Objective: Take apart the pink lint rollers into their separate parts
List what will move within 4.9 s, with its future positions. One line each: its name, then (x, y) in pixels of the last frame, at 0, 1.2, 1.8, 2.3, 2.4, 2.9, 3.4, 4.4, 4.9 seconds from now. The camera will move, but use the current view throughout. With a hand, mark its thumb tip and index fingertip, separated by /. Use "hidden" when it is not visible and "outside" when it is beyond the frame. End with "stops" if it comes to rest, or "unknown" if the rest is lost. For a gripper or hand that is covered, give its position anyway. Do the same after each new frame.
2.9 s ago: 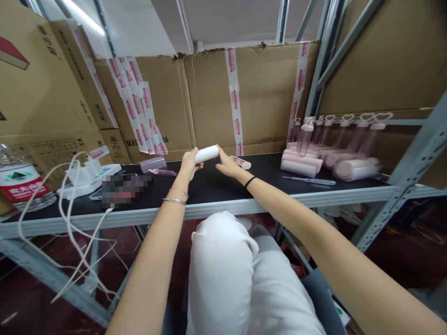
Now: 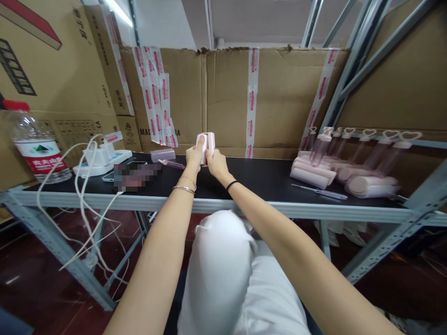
white lint roll: (202, 147) hidden hidden (201, 147) (193, 147) (196, 145) (197, 146) (214, 171) (206, 173)
pink roller frame: (211, 145) hidden hidden (210, 153) (202, 149) (205, 147) (207, 148) (222, 170) (223, 171)
pink handle with heart loop: (172, 165) (172, 165) (197, 140) (224, 113) (239, 139) (229, 144) (230, 143) hidden hidden
right hand: (207, 150)/(209, 153) (185, 149)/(179, 149) unknown

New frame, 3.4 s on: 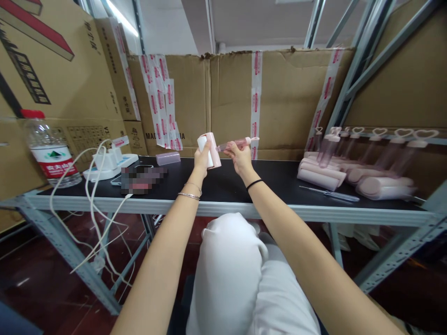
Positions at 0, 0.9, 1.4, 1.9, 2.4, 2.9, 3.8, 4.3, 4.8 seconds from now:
white lint roll: (203, 148) (219, 173) (211, 175) (202, 178) (225, 177) (224, 175) (240, 149) (248, 152) (244, 155)
pink roller frame: (213, 150) (231, 172) (231, 173) (231, 174) (231, 176) (236, 174) (232, 147) (240, 149) (239, 153)
pink handle with heart loop: (236, 145) hidden hidden hidden (233, 167) (235, 161) (209, 142) (216, 142) (219, 139)
translucent pink roller cover: (168, 158) (168, 158) (168, 158) (182, 161) (260, 151) (258, 148) (252, 151) (250, 152) (246, 155)
left hand: (211, 138)/(211, 146) (223, 181)/(215, 182) unknown
right hand: (229, 140)/(235, 143) (225, 169)/(227, 170) (167, 154)/(157, 148) (176, 164)/(175, 155) (257, 141)/(261, 144) (261, 140)/(264, 141) (252, 145)/(253, 145) (250, 144)/(251, 143) (245, 150)/(249, 145)

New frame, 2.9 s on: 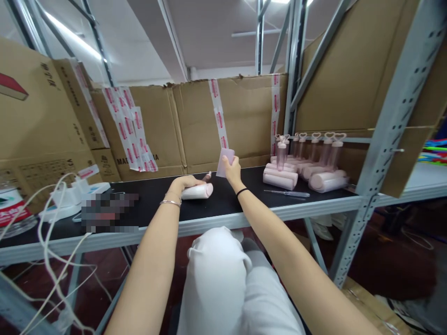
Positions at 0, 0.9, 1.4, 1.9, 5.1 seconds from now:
white lint roll: (196, 193) (207, 166) (214, 168) (212, 171) (243, 176)
pink roller frame: (207, 190) (200, 165) (207, 167) (207, 170) (243, 170)
pink handle with heart loop: (206, 178) (179, 164) (185, 163) (188, 160) (248, 154)
translucent pink roller cover: (225, 163) (218, 168) (216, 168) (214, 171) (243, 178)
pink lint roller with cover: (280, 179) (280, 179) (280, 179) (280, 179) (270, 173)
left hand: (206, 182)/(199, 183) (192, 159)/(193, 164) (199, 160)/(199, 164) (210, 166)/(197, 164) (273, 173)/(275, 169)
right hand: (224, 156)/(229, 156) (215, 162)/(218, 162) (212, 162)/(217, 160) (212, 167)/(217, 161) outside

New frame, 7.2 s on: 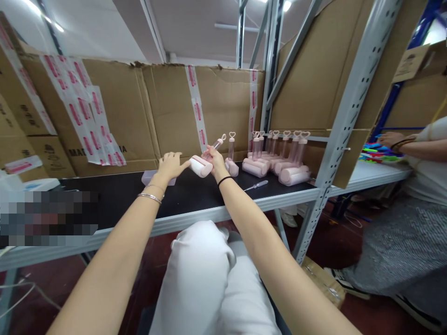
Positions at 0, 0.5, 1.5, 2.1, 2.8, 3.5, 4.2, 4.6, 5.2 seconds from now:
white lint roll: (199, 167) (193, 167) (191, 164) (200, 166) (202, 162) (184, 181) (182, 181) (188, 177) (192, 174)
pink roller frame: (203, 163) (196, 160) (189, 156) (198, 157) (194, 161) (175, 187) (174, 189) hidden hidden
pink handle with heart loop: (217, 145) (195, 147) (187, 139) (197, 140) (175, 157) (143, 194) (141, 195) (149, 193) (153, 190)
thin metal rod: hidden hidden hidden (220, 149) (207, 154) (192, 159) hidden hidden hidden
left hand: (189, 163)/(181, 156) (191, 155)/(188, 158) (189, 160)/(183, 154) (181, 163)/(178, 157) (191, 160)/(190, 173) (182, 156)/(184, 155) (181, 157)/(184, 158) (193, 166)/(194, 167) (191, 164)/(196, 163)

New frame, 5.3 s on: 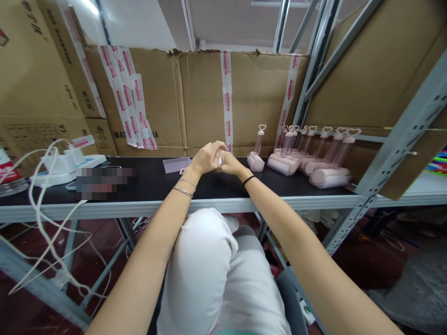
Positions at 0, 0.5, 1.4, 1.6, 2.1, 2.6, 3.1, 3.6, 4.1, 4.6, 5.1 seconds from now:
white lint roll: (220, 161) (224, 149) (215, 152) (216, 152) (218, 154) (208, 151) (208, 151) (211, 150) (218, 150) stops
thin metal rod: hidden hidden (224, 148) (225, 148) (228, 149) hidden hidden hidden (228, 159) (230, 158) (226, 165)
left hand: (219, 151)/(224, 150) (225, 157)/(221, 142) (214, 163)/(215, 140) (217, 165)/(217, 141) (220, 167)/(219, 143) (215, 150)/(207, 152) (217, 152)/(206, 151) (219, 153)/(208, 149) (221, 145)/(220, 153) (224, 146)/(224, 153) (221, 147)/(217, 151)
right hand: (216, 168)/(214, 162) (216, 152)/(217, 145) (225, 149)/(222, 153) (226, 150)/(223, 154) (230, 150)/(226, 154) (223, 167)/(221, 168) (208, 204)/(212, 199) (239, 180)/(240, 184) (231, 162)/(227, 165) (233, 163)/(229, 165) (231, 170)/(226, 170)

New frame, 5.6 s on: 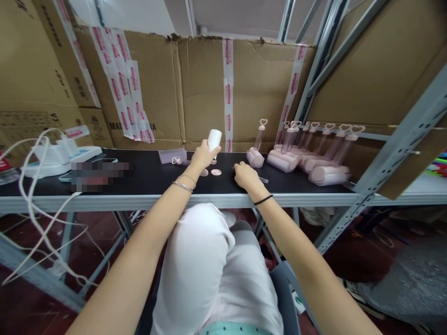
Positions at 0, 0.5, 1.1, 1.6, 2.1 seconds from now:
white lint roll: (214, 141) (225, 161) (225, 161) (225, 161) hidden
pink roller frame: (205, 171) (205, 171) (205, 151) (211, 154) (211, 156)
pink handle with heart loop: (182, 162) (193, 164) (179, 161) (179, 168) (168, 167)
left hand: (220, 149)/(212, 146) (194, 167)/(199, 163) (203, 158)/(205, 154) (208, 155)/(208, 151) (197, 160)/(194, 154)
right hand: (239, 172)/(235, 171) (244, 172)/(241, 168) (206, 164)/(207, 159) (212, 164)/(213, 158) (213, 160)/(216, 154)

